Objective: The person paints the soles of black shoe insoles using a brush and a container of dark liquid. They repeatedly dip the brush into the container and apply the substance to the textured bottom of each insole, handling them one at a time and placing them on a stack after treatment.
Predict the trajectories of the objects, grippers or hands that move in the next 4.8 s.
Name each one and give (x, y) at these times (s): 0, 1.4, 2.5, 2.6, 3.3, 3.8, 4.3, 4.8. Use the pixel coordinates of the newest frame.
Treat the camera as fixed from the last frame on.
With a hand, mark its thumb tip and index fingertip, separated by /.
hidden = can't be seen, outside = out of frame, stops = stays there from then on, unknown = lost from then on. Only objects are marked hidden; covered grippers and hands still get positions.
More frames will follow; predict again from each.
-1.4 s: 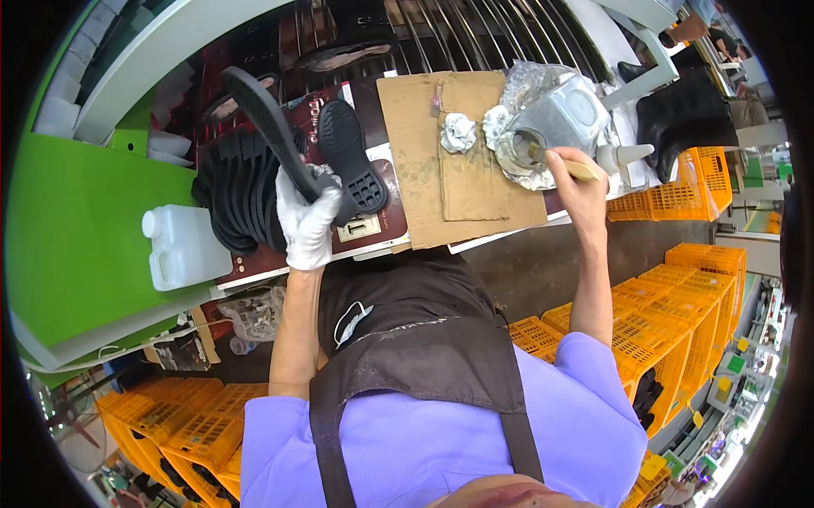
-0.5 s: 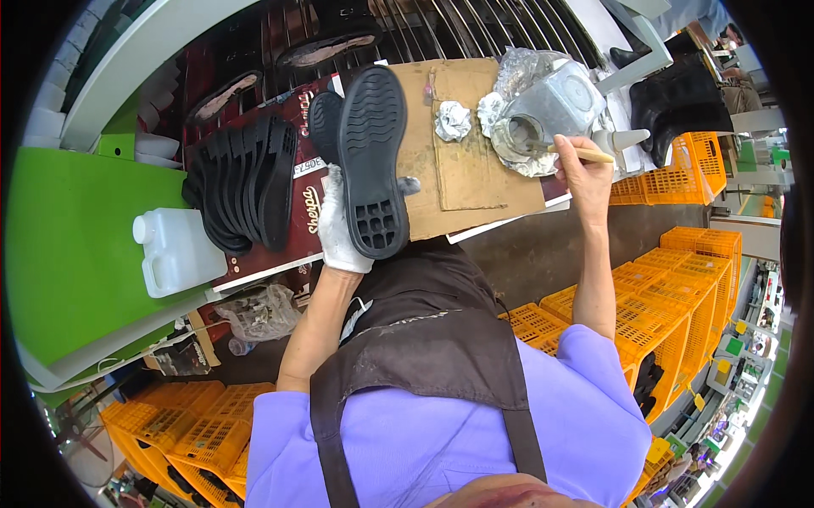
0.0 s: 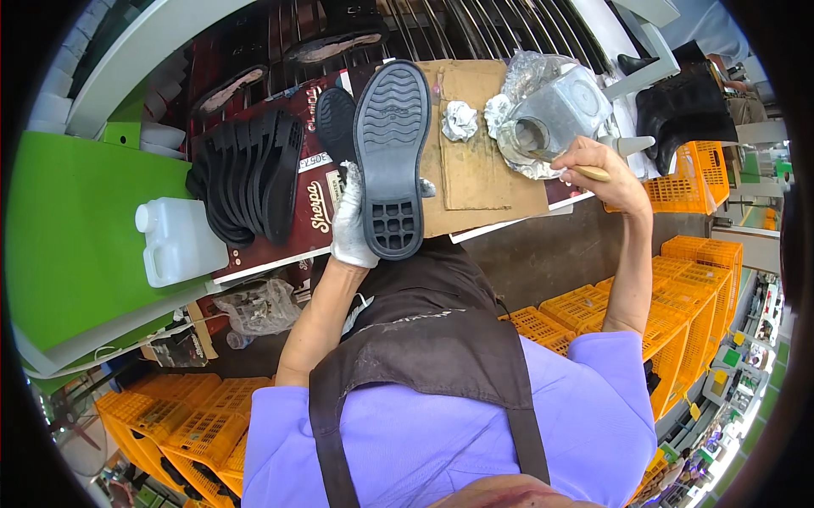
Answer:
black rubber shoe sole: (390, 160) (370, 179) (380, 178) (382, 178) (399, 183) (411, 185) (404, 198) (425, 207)
wooden-handled paintbrush: (568, 165) (462, 180) (410, 216) (407, 218) (392, 231) (388, 235) (406, 213) (446, 157)
left hand: (346, 168)/(407, 161) (439, 187)/(386, 132) (399, 161)/(396, 136) (402, 160)/(403, 138) (398, 170)/(408, 150) (444, 226)/(440, 198) (452, 246)/(452, 223) (440, 268)/(450, 242)
right hand: (569, 176)/(560, 168) (440, 196)/(456, 161) (389, 241)/(403, 197) (386, 244)/(400, 200) (374, 257)/(382, 216) (374, 258)/(377, 222) (399, 227)/(396, 202) (440, 163)/(434, 144)

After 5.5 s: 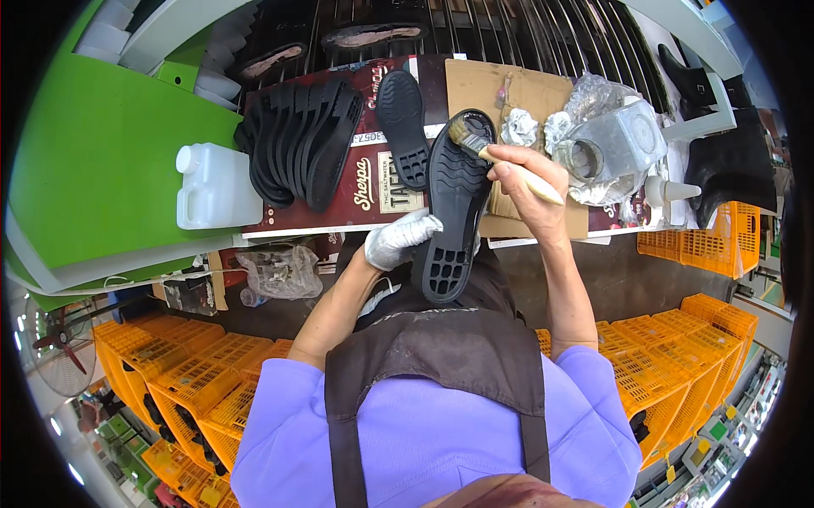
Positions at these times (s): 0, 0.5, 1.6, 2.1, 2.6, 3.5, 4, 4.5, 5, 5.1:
black rubber shoe sole: (455, 206) (446, 200) (421, 163) (446, 186) (455, 223) (442, 202) (439, 207) (456, 185) (437, 182) (428, 179)
wooden-handled paintbrush: (505, 164) (492, 176) (463, 230) (463, 229) (468, 230) (494, 211) (534, 166) (516, 157) (496, 167) (473, 221)
left hand: (433, 222)/(467, 218) (412, 199)/(460, 206) (379, 141)/(432, 133) (420, 157)/(458, 166) (442, 181)/(469, 219) (402, 167)/(461, 197) (412, 181)/(455, 201) (442, 202)/(459, 198) (393, 176)/(448, 185) (387, 172)/(435, 175)
right hand: (496, 166)/(493, 150) (486, 179)/(478, 164) (455, 245)/(447, 224) (477, 248)/(455, 233) (488, 246)/(464, 246) (510, 235)/(485, 228) (531, 176)/(517, 162) (500, 150)/(501, 142) (486, 183)/(477, 161) (470, 237)/(457, 218)

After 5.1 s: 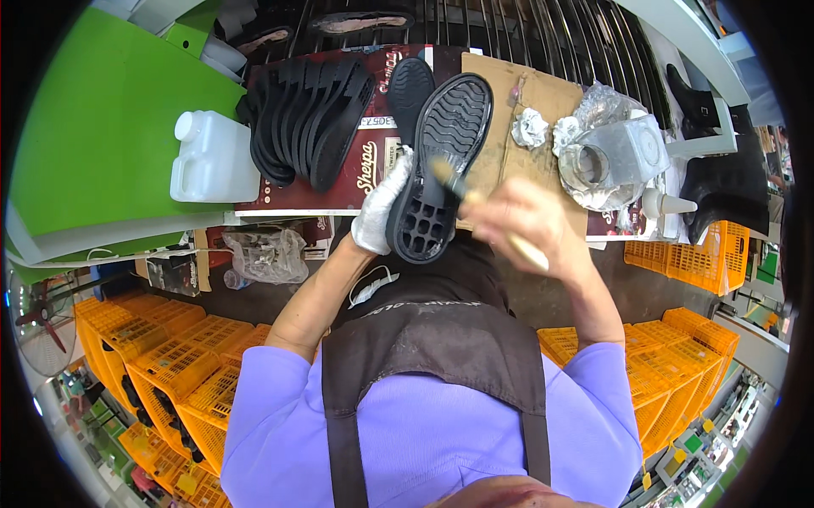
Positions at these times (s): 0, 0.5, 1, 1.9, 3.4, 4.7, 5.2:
black rubber shoe sole: (440, 168) (445, 185) (424, 161) (438, 178) (429, 184) (480, 100) (517, 77)
wooden-handled paintbrush: (487, 212) (521, 158) (465, 231) (478, 201) (526, 136) (570, 203) (587, 204)
left hand: (398, 157)/(448, 164) (408, 170)/(456, 188) (395, 158)/(441, 164) (399, 166)/(447, 184) (404, 167)/(447, 184) (424, 92)/(478, 101) (438, 148)/(391, 132)
right hand: (482, 228)/(472, 208) (510, 165)/(507, 149) (458, 243)/(450, 227) (489, 218)/(465, 208) (517, 137)/(513, 124) (588, 203)/(567, 198) (592, 200)/(581, 193)

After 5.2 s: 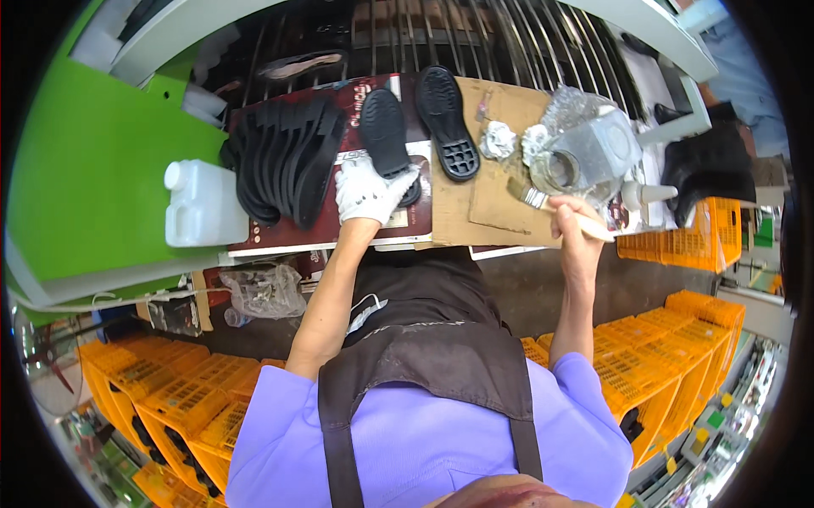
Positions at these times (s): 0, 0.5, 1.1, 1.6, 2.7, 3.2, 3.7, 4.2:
black rubber shoe sole: (388, 145) (385, 153) (443, 172) (454, 165) (415, 170) (396, 161) (398, 167) (421, 180)
wooden-handled paintbrush: (560, 210) (574, 175) (596, 198) (593, 202) (588, 192) (594, 203) (595, 222) (521, 211)
left hand: (412, 174)/(367, 163) (382, 167)/(393, 153) (398, 162)/(452, 168) (411, 168)/(456, 169) (373, 168)/(425, 167) (402, 190)/(418, 151) (454, 192)/(421, 131) (479, 202)/(467, 147)
right hand: (563, 205)/(552, 200) (564, 164)/(570, 170) (587, 184)/(583, 193) (586, 210)/(582, 200) (577, 185)/(576, 182) (592, 193)/(588, 196) (598, 218)/(596, 207) (498, 223)/(518, 196)

